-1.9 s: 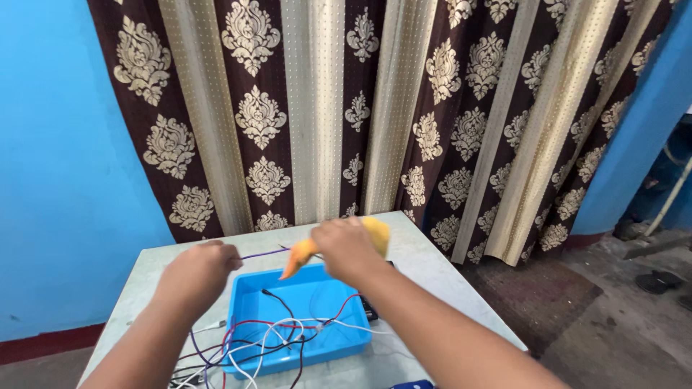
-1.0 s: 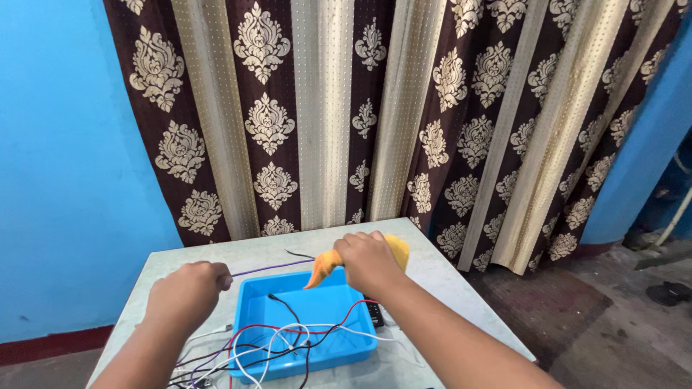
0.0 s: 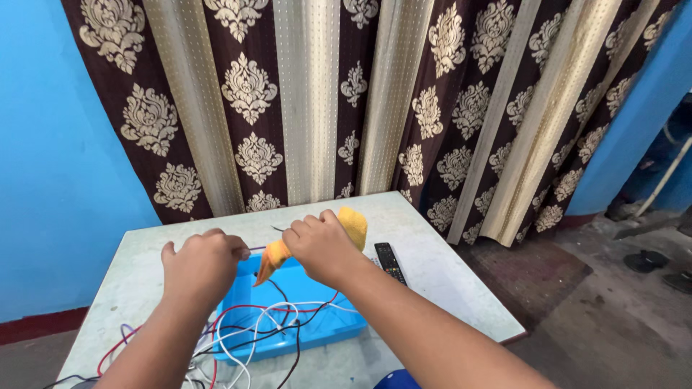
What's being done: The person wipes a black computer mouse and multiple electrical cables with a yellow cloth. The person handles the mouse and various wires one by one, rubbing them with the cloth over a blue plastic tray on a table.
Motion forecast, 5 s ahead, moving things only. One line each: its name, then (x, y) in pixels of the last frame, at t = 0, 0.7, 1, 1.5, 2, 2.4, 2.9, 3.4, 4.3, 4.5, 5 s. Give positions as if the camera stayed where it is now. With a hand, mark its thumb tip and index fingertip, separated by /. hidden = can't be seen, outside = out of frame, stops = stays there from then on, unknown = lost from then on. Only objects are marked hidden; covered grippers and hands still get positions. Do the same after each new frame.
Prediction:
yellow cloth: (319, 238) (336, 273) (338, 264) (331, 265) (331, 259) (336, 243) (251, 212) (228, 223) (263, 229) (297, 223) (298, 225)
purple wire: (247, 250) (175, 322) stops
black wire with bare ends: (279, 229) (279, 229) (279, 229) (279, 229) (337, 210) (323, 189) hidden hidden hidden (196, 260) (259, 255)
left hand: (237, 252)/(243, 257) (269, 292)/(266, 286) (284, 263)/(287, 262) (287, 255)/(300, 238) (287, 241)/(289, 238) (265, 230)/(271, 224) (256, 216)/(259, 215) (229, 227)/(239, 223) (238, 246)/(238, 254) (189, 244)/(191, 253) (253, 244)/(254, 251)
right hand: (306, 248)/(293, 242) (329, 270)/(331, 254) (334, 262)/(330, 242) (332, 262)/(326, 241) (335, 256)/(328, 235) (335, 241)/(343, 212) (257, 217)/(259, 190) (237, 237)/(243, 216) (275, 230)/(269, 221) (304, 224)/(296, 212) (314, 223)/(298, 213)

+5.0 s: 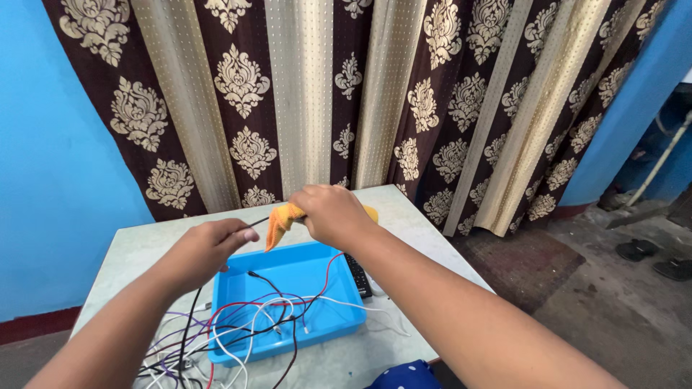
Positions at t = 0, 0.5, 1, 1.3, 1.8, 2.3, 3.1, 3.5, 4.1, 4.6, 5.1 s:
yellow cloth: (295, 216) (357, 237) (395, 271) stops
purple wire: (178, 319) (178, 319) (178, 319) (178, 319) (178, 319) (178, 319) (226, 269) (228, 261) (226, 227) (198, 231) (184, 237)
black wire with bare ends: (251, 226) (224, 237) (258, 277) (248, 297) hidden hidden (252, 257) (262, 251) (271, 225) (273, 238) (264, 240)
bundle of red, white and black cables: (232, 330) (232, 330) (232, 330) (232, 330) (237, 329) (250, 321) (240, 267) (253, 258) (263, 231) (260, 245) (226, 251)
left hand: (250, 234)/(252, 241) (206, 245)/(206, 256) (240, 282)/(242, 285) (247, 308)/(247, 300) (249, 312)/(244, 309) (263, 369)/(257, 307) (218, 304)/(228, 272) (202, 305)/(208, 290) (206, 260)/(209, 252) (213, 264)/(220, 232) (200, 305)/(201, 297)
right hand: (311, 214)/(295, 203) (357, 243)/(360, 231) (318, 271)/(302, 243) (279, 365)/(248, 289) (277, 348)/(242, 287) (273, 354)/(272, 290) (278, 257)/(273, 254) (314, 233)/(308, 228) (334, 215)/(330, 208) (333, 238)/(327, 221) (281, 263)/(278, 246)

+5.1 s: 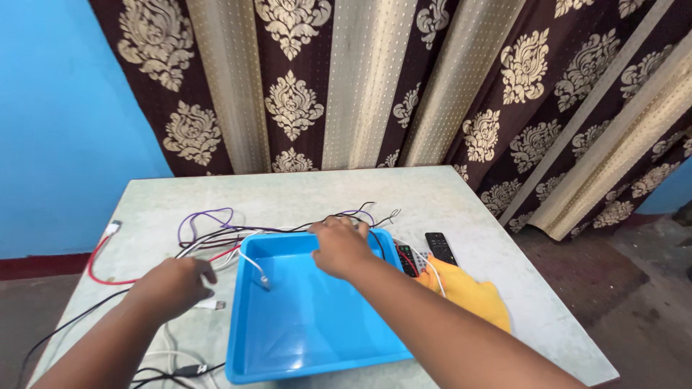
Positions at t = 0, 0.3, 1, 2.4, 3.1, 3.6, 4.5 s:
black wired computer mouse: outside outside outside (148, 293) (288, 141) (288, 227) (290, 243)
left hand: (209, 297)/(210, 285) (121, 350)/(115, 344) (117, 355)/(114, 354) (166, 299)/(135, 277) (289, 171)/(277, 117) (267, 261)/(270, 178) (236, 257)/(236, 247)
right hand: (314, 256)/(311, 233) (257, 298)/(251, 273) (247, 317)/(238, 291) (270, 308)/(262, 289) (261, 205)/(275, 180) (331, 205)/(317, 189) (312, 258)/(304, 268)

